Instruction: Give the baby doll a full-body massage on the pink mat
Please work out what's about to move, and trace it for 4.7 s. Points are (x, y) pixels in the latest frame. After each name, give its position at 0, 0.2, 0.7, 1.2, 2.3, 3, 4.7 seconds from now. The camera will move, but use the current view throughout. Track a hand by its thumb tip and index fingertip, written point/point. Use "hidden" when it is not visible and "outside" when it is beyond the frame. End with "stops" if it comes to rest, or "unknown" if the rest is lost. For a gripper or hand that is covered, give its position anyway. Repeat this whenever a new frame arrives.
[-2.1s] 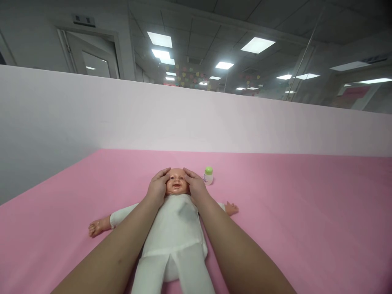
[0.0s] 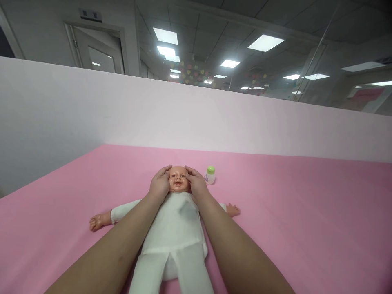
baby doll in white onesie: (177, 225) (176, 225) (178, 224) (178, 224) (178, 223) (176, 218) (176, 215)
left hand: (171, 171)/(172, 167) (173, 171)/(173, 167) (175, 171)/(174, 167) (175, 171)/(174, 166) (177, 172)/(173, 165) (178, 180)/(169, 165) (172, 173)/(169, 166)
right hand: (185, 174)/(185, 167) (183, 174)/(185, 167) (185, 171)/(185, 168) (183, 174)/(186, 167) (181, 182)/(186, 166) (178, 184)/(187, 165) (184, 175)/(185, 167)

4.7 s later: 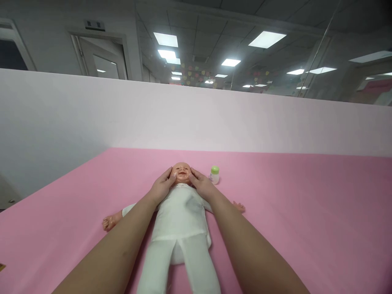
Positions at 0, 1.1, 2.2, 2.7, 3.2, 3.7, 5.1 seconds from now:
right hand: (188, 175)/(189, 167) (186, 177)/(188, 168) (181, 181)/(186, 170) (187, 178)/(186, 169) (187, 175)/(187, 170) (185, 178)/(187, 169) unknown

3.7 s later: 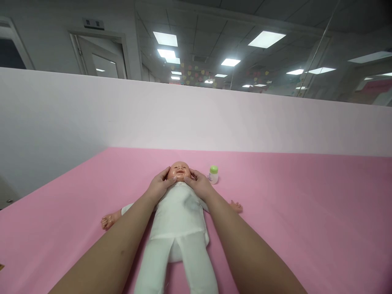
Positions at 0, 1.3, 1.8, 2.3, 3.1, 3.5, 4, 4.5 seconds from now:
baby doll in white onesie: (179, 214) hidden (183, 221) stops

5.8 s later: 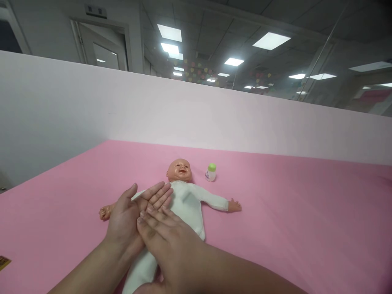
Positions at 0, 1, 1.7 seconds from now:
right hand: outside/(138, 217) outside/(138, 215) (128, 293)/(139, 215)

